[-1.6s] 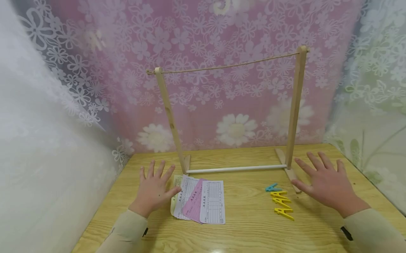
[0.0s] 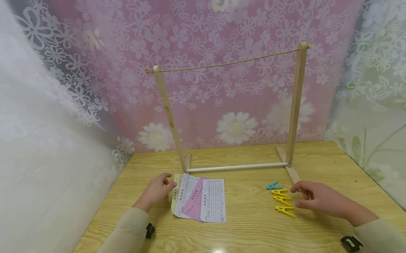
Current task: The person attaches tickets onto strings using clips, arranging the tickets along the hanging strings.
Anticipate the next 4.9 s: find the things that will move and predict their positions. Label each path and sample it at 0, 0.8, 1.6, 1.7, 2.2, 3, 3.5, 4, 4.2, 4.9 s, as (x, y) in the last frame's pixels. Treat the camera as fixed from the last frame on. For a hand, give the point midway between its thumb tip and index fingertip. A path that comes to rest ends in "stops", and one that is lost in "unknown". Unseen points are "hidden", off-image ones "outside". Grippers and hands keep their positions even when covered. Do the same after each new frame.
yellow paper ticket: (176, 191) (177, 192) (177, 191) (177, 191) (176, 191) (174, 186) (173, 180) (182, 175) (187, 171) (202, 157)
yellow clothespin: (284, 211) (284, 211) (285, 210) (285, 210) (286, 208) (288, 201) (287, 189) (288, 174) (289, 167) (293, 143)
left hand: (179, 178) (182, 189) (180, 189) (180, 190) (178, 189) (171, 181) (169, 178) (175, 172) (179, 169) (198, 154)
right hand: (296, 196) (292, 210) (292, 215) (291, 214) (293, 210) (292, 200) (292, 187) (293, 171) (295, 164) (302, 142)

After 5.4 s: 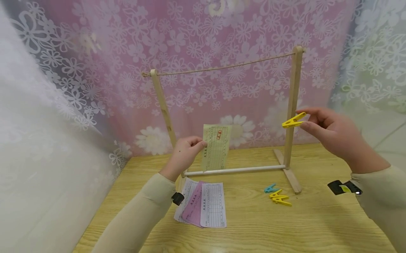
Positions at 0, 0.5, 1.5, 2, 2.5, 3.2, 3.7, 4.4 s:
yellow paper ticket: (216, 147) (234, 129) (264, 98) (269, 92) (272, 92) (277, 90) stops
yellow clothespin: (293, 121) (295, 81) (287, 49) (282, 54) (279, 61) (279, 55) stops
left hand: (211, 144) (227, 126) (257, 94) (261, 89) (265, 88) (269, 94) (263, 110) (239, 127)
right hand: (301, 120) (302, 79) (295, 42) (289, 46) (285, 52) (287, 50) (293, 63) (290, 101)

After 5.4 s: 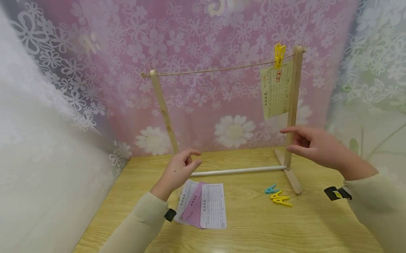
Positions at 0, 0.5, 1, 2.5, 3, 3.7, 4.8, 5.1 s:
white paper ticket: (187, 197) (187, 197) (187, 197) (186, 195) (187, 195) (183, 193) (179, 186) (181, 181)
yellow clothespin: (282, 202) (282, 202) (282, 202) (282, 202) (283, 200) (287, 197) (283, 180) (281, 175)
left hand: (207, 158) (198, 171) (192, 178) (195, 188) (191, 190) (186, 189) (184, 177) (186, 171)
right hand: (286, 141) (287, 158) (289, 179) (290, 201) (290, 199) (293, 195) (288, 178) (287, 172)

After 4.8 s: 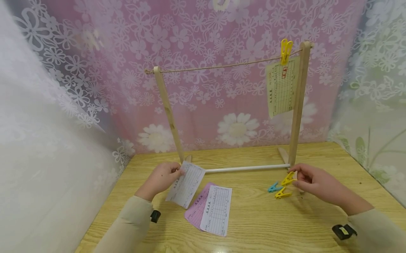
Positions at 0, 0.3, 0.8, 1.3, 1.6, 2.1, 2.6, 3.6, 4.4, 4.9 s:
white paper ticket: (186, 185) (190, 180) (195, 170) (201, 162) (206, 154) (209, 149) (216, 137) (236, 110) (248, 99) (248, 97)
yellow clothespin: (288, 179) (286, 174) (286, 160) (284, 141) (281, 132) (275, 114) (267, 97) (257, 53) (255, 61) (255, 61)
left hand: (187, 175) (189, 169) (192, 161) (199, 152) (199, 147) (202, 140) (209, 129) (227, 102) (241, 89) (241, 89)
right hand: (293, 177) (292, 171) (292, 157) (291, 140) (287, 130) (282, 112) (274, 95) (265, 45) (263, 53) (261, 54)

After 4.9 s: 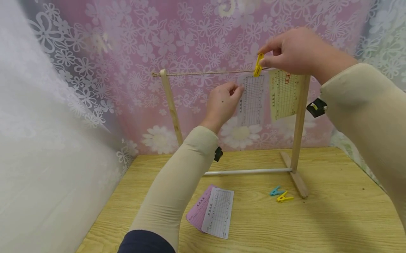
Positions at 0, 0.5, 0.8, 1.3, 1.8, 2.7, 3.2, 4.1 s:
left hand: (245, 93) (244, 96) (243, 101) (236, 111) (229, 122) (220, 146) (220, 166) (220, 189)
right hand: (265, 59) (267, 62) (270, 65) (276, 76) (281, 92) (285, 128) (288, 147) (294, 186)

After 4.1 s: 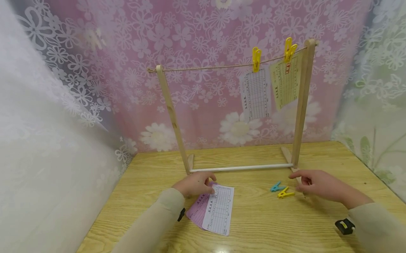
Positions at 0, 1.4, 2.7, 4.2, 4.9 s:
white paper ticket: (218, 209) (219, 207) (218, 207) (218, 189) (214, 170)
yellow clothespin: (285, 193) (285, 192) (287, 191) (275, 175) (268, 154)
left hand: (220, 186) (217, 194) (213, 189) (207, 175) (205, 160)
right hand: (294, 182) (289, 191) (293, 189) (281, 171) (275, 153)

